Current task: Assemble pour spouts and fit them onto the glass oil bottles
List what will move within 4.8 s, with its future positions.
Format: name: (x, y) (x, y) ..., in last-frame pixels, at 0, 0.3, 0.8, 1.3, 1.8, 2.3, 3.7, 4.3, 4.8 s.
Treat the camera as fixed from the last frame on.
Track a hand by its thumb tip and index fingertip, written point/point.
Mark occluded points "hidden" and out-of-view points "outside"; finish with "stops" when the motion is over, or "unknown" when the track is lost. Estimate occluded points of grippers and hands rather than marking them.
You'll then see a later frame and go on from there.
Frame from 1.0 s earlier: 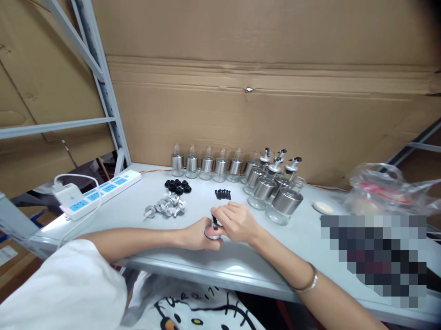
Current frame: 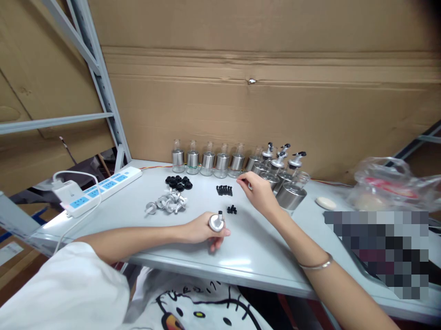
black spout flip lever: (238, 181) (234, 191) stops
small black spout tip: (220, 213) (220, 210) (214, 202) (215, 204) (219, 204) (219, 203) (219, 206) (223, 209) (226, 195)
left hand: (235, 236)/(220, 238) (234, 228)/(223, 229) (233, 224)/(222, 236) (232, 225)/(219, 243) (232, 226)/(218, 237) (232, 225)/(218, 233) (236, 234)/(227, 248) (231, 238)/(224, 247) (233, 246)/(226, 251)
right hand: (239, 180)/(237, 183) (239, 190)/(235, 193) (237, 195)/(233, 198) (240, 194)/(234, 178) (230, 189)/(223, 189) (220, 205)/(215, 207) (219, 205)/(221, 210) (220, 200)/(222, 212) (223, 195)/(233, 205)

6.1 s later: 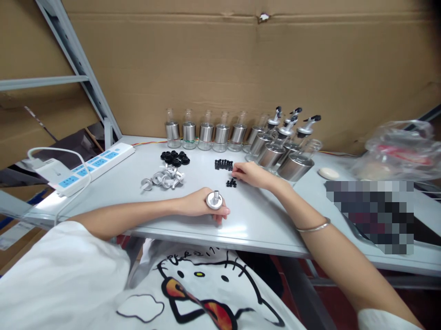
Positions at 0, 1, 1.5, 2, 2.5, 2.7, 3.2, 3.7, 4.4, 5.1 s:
silver pour spout: (214, 200) (215, 200) (214, 200) (214, 200) (214, 200) (214, 199) (213, 190) (209, 203) (212, 206) (213, 174)
small black spout tip: (233, 174) (231, 175) (233, 176) (233, 178) (234, 182) stops
black rubber stopper: hidden hidden hidden hidden hidden hidden hidden hidden (203, 204) (205, 174)
left hand: (231, 214)/(225, 220) (230, 214)/(225, 219) (231, 215)/(225, 219) (230, 215)/(226, 219) (231, 214)/(226, 219) (232, 214)/(227, 218) (233, 206)/(212, 212) (226, 228)/(196, 221) (215, 223)/(190, 219) (213, 166)/(205, 180)
right hand: (233, 174)/(236, 178) (237, 176)/(228, 179) (237, 177)/(234, 177) (244, 182)/(230, 181) (241, 184)/(228, 182) (238, 184)/(228, 183) (216, 182)/(226, 185) (207, 199)/(221, 205) (214, 208)/(223, 212) (217, 176)/(219, 180)

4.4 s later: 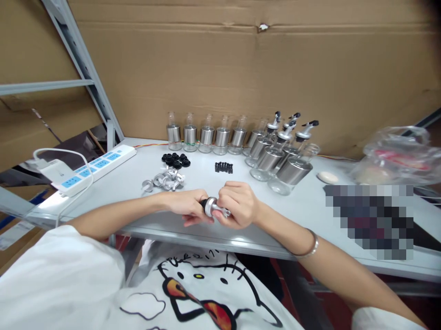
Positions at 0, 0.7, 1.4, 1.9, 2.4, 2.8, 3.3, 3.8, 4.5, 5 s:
silver pour spout: (213, 207) (213, 176) (222, 166) (190, 191) (194, 189) (187, 190) (182, 186) stops
black rubber stopper: (205, 205) (207, 176) (184, 142) (156, 150) (158, 155) stops
left hand: (215, 225)/(191, 221) (214, 168)/(206, 183) (185, 148)/(187, 142) (157, 154)/(162, 151) (157, 156)/(162, 156) (159, 154)/(162, 151) (155, 191)/(172, 167) (158, 187)/(174, 170) (168, 189)/(183, 178) (150, 189)/(175, 172)
right hand: (215, 210)/(224, 214) (218, 179)/(219, 182) (222, 163)/(227, 178) (197, 192)/(197, 194) (200, 198)/(200, 197) (195, 203)/(193, 196) (194, 208)/(187, 196) stops

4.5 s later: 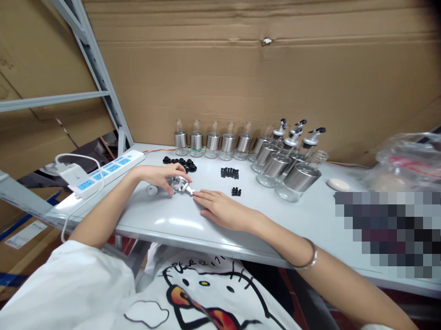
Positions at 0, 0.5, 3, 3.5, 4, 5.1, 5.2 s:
glass oil bottle with steel sleeve: (276, 166) (276, 166) (273, 167) (233, 201) (222, 214) (222, 219) (222, 219)
silver pour spout with black stopper: (291, 141) (291, 141) (295, 139) (244, 164) (231, 179) (231, 187) (231, 186)
black spout flip lever: (296, 131) (296, 131) (299, 131) (254, 153) (238, 167) (235, 173) (234, 170)
left hand: (175, 193)/(190, 183) (158, 193)/(182, 176) unknown
right hand: (201, 212)/(191, 199) (202, 211)/(192, 199) (287, 137)/(299, 123) (247, 172)/(247, 142) (230, 189)/(233, 165) (235, 193)/(217, 184) (237, 191)/(218, 183)

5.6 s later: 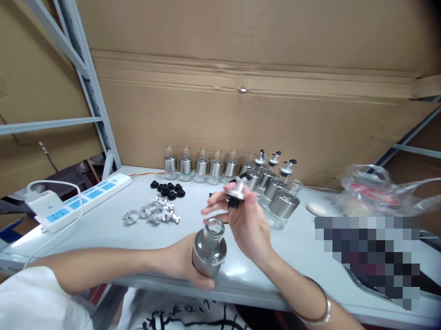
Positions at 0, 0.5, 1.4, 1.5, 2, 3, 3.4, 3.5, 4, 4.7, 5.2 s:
glass oil bottle with steel sleeve: (209, 255) (218, 247) (256, 192) stops
silver pour spout with black stopper: (236, 193) (235, 216) (262, 164) (263, 165) (248, 165) (198, 233) (195, 237) (197, 243) (199, 245) (198, 239) (199, 233)
black spout flip lever: (245, 177) (224, 208) (253, 157) (254, 159) (239, 157) (202, 217) (201, 223) (202, 227) (202, 228) (230, 189) (230, 202)
left hand: (216, 291)/(219, 261) (217, 284)/(222, 234) (218, 253)/(212, 251) (214, 255)/(211, 254) (190, 251)/(184, 245) (201, 221)/(200, 241) (210, 257)/(193, 249) (209, 259)/(194, 253) (214, 265)/(197, 262) (216, 255)/(202, 249) (215, 249)/(207, 246)
right hand: (254, 196)/(229, 194) (220, 226)/(226, 216) (265, 176)/(259, 164) (266, 176)/(259, 164) (240, 177)/(246, 171) (204, 225)/(201, 216) (198, 240)/(199, 222) (200, 239)/(199, 224) (204, 238)/(200, 232) (235, 184)/(228, 193) (234, 202)/(228, 204)

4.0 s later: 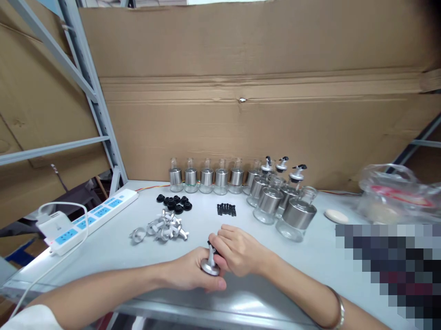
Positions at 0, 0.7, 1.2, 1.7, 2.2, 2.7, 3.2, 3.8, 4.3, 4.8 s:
silver pour spout with black stopper: (210, 266) (209, 259) (210, 251) (212, 246) (213, 250) (213, 255) (212, 253) (213, 252) (213, 252) (209, 257)
black spout flip lever: (212, 247) (238, 200) (240, 213) (237, 210) (237, 215) stops
small black spout tip: hidden (210, 240) (211, 234) (214, 229) (215, 232) (221, 245) (233, 225) (240, 226) (239, 226) hidden
left hand: (229, 290)/(210, 286) (230, 278)/(215, 270) (229, 270)/(219, 266) (223, 263)/(212, 244) (227, 267)/(220, 253) (228, 272)/(219, 268) (231, 275)/(220, 268) (230, 273)/(220, 268) (231, 270)/(221, 263) (230, 285)/(224, 264)
right hand: (216, 257)/(211, 250) (244, 195)/(237, 205) (244, 212)/(238, 215) (242, 213)/(233, 199) (215, 228)/(215, 236) (212, 237)/(230, 250) (230, 219)/(232, 216) (246, 225)/(242, 227) (244, 225)/(238, 229) (208, 272)/(218, 260)

